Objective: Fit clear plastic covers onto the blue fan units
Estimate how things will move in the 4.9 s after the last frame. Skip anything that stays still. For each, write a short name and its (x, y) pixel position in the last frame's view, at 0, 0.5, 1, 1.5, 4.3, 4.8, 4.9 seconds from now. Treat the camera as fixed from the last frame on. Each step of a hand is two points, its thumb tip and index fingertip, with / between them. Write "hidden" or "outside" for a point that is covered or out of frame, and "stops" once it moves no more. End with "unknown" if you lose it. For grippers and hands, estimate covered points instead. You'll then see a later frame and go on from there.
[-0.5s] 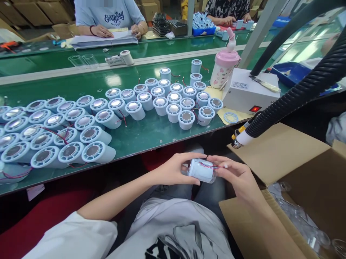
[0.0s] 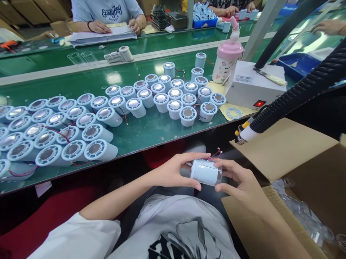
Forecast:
light blue fan unit: (204, 173) (205, 175) (206, 175) (221, 153) hidden hidden hidden
clear plastic cover: (210, 173) (211, 175) (212, 176) (226, 158) hidden hidden hidden
left hand: (203, 192)/(212, 156) (201, 196)/(214, 158) (200, 197)/(215, 160) (227, 155)/(228, 142) unknown
right hand: (214, 185)/(214, 167) (217, 178)/(214, 165) (220, 164)/(211, 168) (230, 151)/(218, 153) unknown

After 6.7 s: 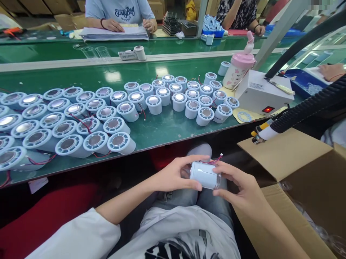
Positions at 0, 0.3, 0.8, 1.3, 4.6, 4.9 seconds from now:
light blue fan unit: (204, 175) (203, 178) (204, 181) (205, 183) (163, 66) (163, 66)
light blue fan unit: (122, 144) (122, 144) (122, 144) (122, 144) (169, 166) (187, 177)
clear plastic cover: (209, 176) (210, 179) (210, 183) (211, 184) (163, 69) (163, 69)
clear plastic cover: hidden hidden hidden hidden (236, 179) (205, 160)
left hand: (204, 191)/(210, 159) (201, 200)/(212, 162) (198, 205)/(212, 166) (196, 207)/(213, 168) (168, 156)/(177, 159) (196, 161)/(197, 170)
right hand: (213, 190)/(212, 173) (214, 191)/(213, 171) (217, 184)/(212, 172) (218, 168)/(210, 180) (226, 179)/(219, 163) (206, 167)/(194, 158)

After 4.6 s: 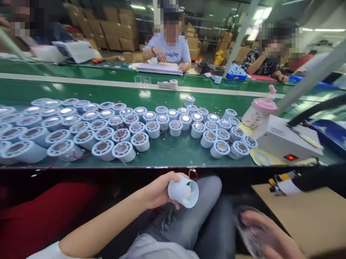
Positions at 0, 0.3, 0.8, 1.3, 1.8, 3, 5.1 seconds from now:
light blue fan unit: (183, 191) (197, 209) (207, 203) (210, 204) (211, 209) (264, 199) (244, 200)
clear plastic cover: (252, 232) (217, 195) (215, 210) (215, 208) (216, 214) (260, 205) hidden
left hand: (183, 180)/(189, 185) (209, 194)/(207, 204) (206, 227)/(216, 195) (209, 220)/(217, 189) (206, 235)/(219, 193) (256, 207)/(254, 183) (235, 184)/(233, 194)
right hand: (240, 227)/(233, 204) (217, 203)/(206, 189) (223, 201)/(227, 219) (217, 226)/(218, 205) (221, 226)/(221, 203) (271, 214)/(265, 200) outside

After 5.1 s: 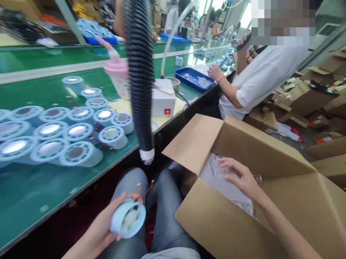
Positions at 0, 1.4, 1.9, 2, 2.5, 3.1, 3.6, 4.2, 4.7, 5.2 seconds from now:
light blue fan unit: (128, 219) outside (101, 250) (126, 214) (141, 192) outside outside outside outside outside
clear plastic cover: hidden outside (113, 248) (134, 215) (148, 194) outside outside outside outside outside
left hand: (132, 192)/(140, 201) outside/(104, 244) outside/(122, 202) (125, 216)/(139, 185) (142, 198)/(147, 173) outside outside outside outside outside
right hand: (221, 175)/(219, 171) outside (131, 249)/(139, 212) (146, 215)/(154, 193) (156, 197)/(161, 178) outside outside outside outside outside

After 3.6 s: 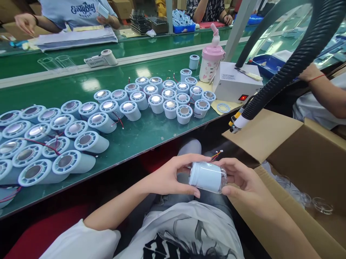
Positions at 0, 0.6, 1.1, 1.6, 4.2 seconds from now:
light blue fan unit: (206, 178) (206, 178) (205, 180) (203, 174) (181, 62)
light blue fan unit: (130, 110) (130, 110) (130, 110) (130, 110) (174, 162)
clear plastic cover: (212, 179) (212, 179) (212, 181) (209, 176) (181, 65)
left hand: (201, 202)/(213, 160) (196, 204)/(212, 163) (196, 206)/(211, 166) (202, 192)/(206, 161) (178, 145)/(182, 153)
right hand: (220, 188)/(215, 167) (220, 169)/(213, 171) (217, 164)/(208, 183) (220, 183)/(211, 163) unknown

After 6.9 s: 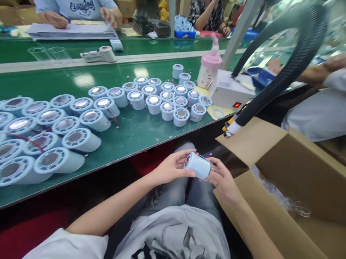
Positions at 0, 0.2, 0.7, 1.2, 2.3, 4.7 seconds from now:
light blue fan unit: (198, 166) (212, 150) (213, 141) (201, 174) (196, 186) (162, 71)
clear plastic cover: (203, 169) (215, 154) (215, 145) (207, 177) (202, 187) (162, 74)
left hand: (197, 178)/(198, 151) (217, 152)/(214, 140) (222, 142)/(218, 134) (198, 194)/(212, 160) (189, 211)/(204, 169) (146, 77)/(137, 81)
right hand: (209, 172)/(207, 161) (223, 154)/(217, 149) (224, 145)/(216, 141) (211, 191)/(213, 169) (210, 170)/(202, 185) unknown

